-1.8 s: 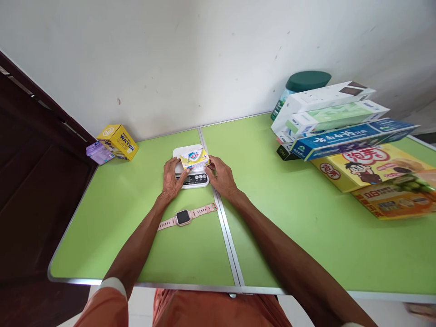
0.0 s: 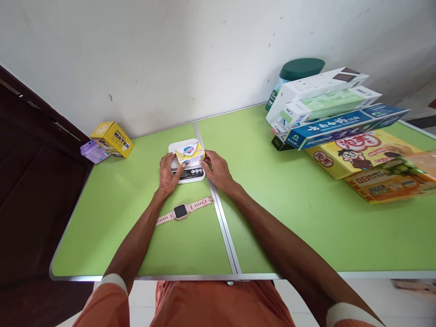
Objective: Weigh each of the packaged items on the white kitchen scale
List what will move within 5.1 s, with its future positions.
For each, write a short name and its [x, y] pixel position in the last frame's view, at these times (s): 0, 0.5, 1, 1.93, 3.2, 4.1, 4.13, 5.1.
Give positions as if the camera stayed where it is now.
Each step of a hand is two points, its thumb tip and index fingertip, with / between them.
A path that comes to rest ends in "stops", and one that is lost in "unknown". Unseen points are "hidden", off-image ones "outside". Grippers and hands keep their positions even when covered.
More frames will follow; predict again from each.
small white and yellow soap box: [190, 153] [191, 153] [190, 153] [245, 131] [326, 120] stops
purple tissue pack: [93, 151] [93, 151] [93, 151] [93, 151] [93, 151] [99, 153] [99, 153] [132, 150]
left hand: [184, 164]/[177, 155] [184, 164]/[177, 154] [185, 164]/[177, 154] [238, 145]/[224, 132] [156, 155]/[139, 142] [104, 149]/[84, 149] [104, 149]/[85, 148] unknown
right hand: [200, 161]/[197, 152] [201, 161]/[198, 153] [200, 160]/[198, 152] [261, 137]/[256, 128] unknown

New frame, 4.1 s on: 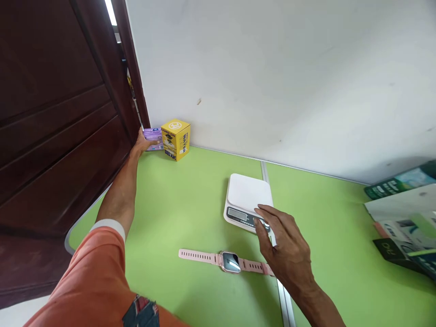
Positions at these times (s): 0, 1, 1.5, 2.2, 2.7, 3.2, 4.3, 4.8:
purple tissue pack: [153, 138] [198, 157] [244, 175] [262, 185] stops
right hand: [257, 221]/[250, 205] [266, 228]/[258, 221] [309, 233]/[300, 221] [299, 207]/[293, 190] [286, 208]/[278, 187] [282, 208]/[279, 189] [280, 206]/[276, 190] [279, 206]/[275, 190]

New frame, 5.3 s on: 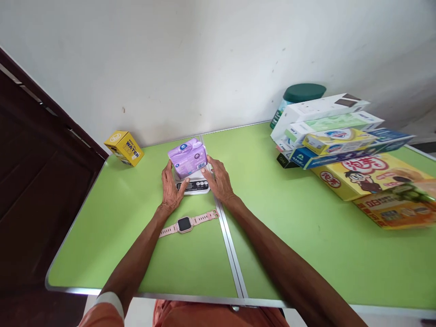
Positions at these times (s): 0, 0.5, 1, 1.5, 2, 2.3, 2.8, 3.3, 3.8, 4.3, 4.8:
purple tissue pack: [188, 158] [188, 158] [251, 156] [297, 165] [312, 165] [309, 168] stops
yellow WATER box: [125, 148] [125, 148] [125, 148] [125, 148] [125, 148] [125, 148] [128, 149] [125, 170] [168, 152] [191, 153] [190, 154]
left hand: [187, 179]/[170, 160] [186, 171]/[173, 161] [252, 177]/[234, 162] [285, 186]/[272, 172] [284, 203]/[275, 172] [178, 174]/[167, 160] [139, 157]/[121, 153] [136, 177]/[123, 174] [181, 173]/[169, 157] [198, 173]/[183, 152] [171, 174]/[163, 159]
right hand: [202, 169]/[202, 156] [202, 167]/[203, 155] [280, 167]/[279, 152] [293, 180]/[320, 162] [284, 186]/[311, 164] [255, 186]/[266, 165] [221, 185]/[218, 169] [224, 186]/[220, 176] [182, 169]/[183, 152] [198, 169]/[198, 159] [219, 165]/[217, 158]

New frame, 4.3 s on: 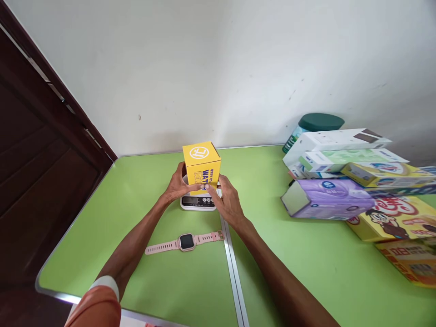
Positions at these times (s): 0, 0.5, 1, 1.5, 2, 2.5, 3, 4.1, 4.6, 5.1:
yellow WATER box: [202, 167] [200, 168] [200, 168] [200, 168] [200, 168] [200, 168] [200, 168] [200, 168] [196, 165] [239, 176]
left hand: [206, 189]/[193, 165] [179, 186]/[172, 168] [171, 181]/[169, 171] [173, 180]/[171, 172] [175, 181]/[173, 173] [176, 181]/[175, 174] [178, 181]/[179, 177] [184, 188]/[175, 169] [201, 183]/[186, 166] [237, 201]/[219, 174]
right hand: [207, 184]/[207, 174] [229, 183]/[227, 175] [232, 183]/[225, 180] [230, 183]/[224, 183] [229, 184]/[224, 184] [227, 184]/[223, 185] [225, 185]/[222, 184] [224, 185]/[222, 183] [199, 176]/[207, 162] [247, 196]/[252, 179]

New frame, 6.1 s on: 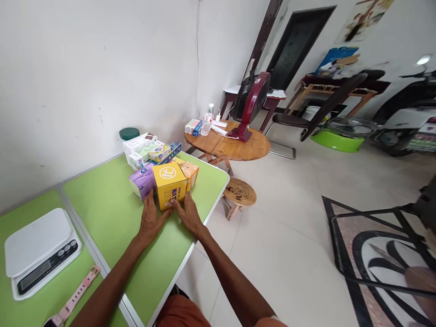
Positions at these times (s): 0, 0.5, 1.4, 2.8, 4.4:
purple tissue pack: [142, 181] [142, 181] [142, 181] [35, 226] [43, 224]
yellow WATER box: [170, 183] [172, 186] [170, 187] [164, 191] [164, 191]
left hand: [170, 206]/[154, 187] [167, 210]/[151, 193] [170, 209]/[159, 191] [31, 240]/[15, 232] outside/[10, 255]
right hand: [171, 198]/[175, 189] [194, 193]/[181, 195] unknown

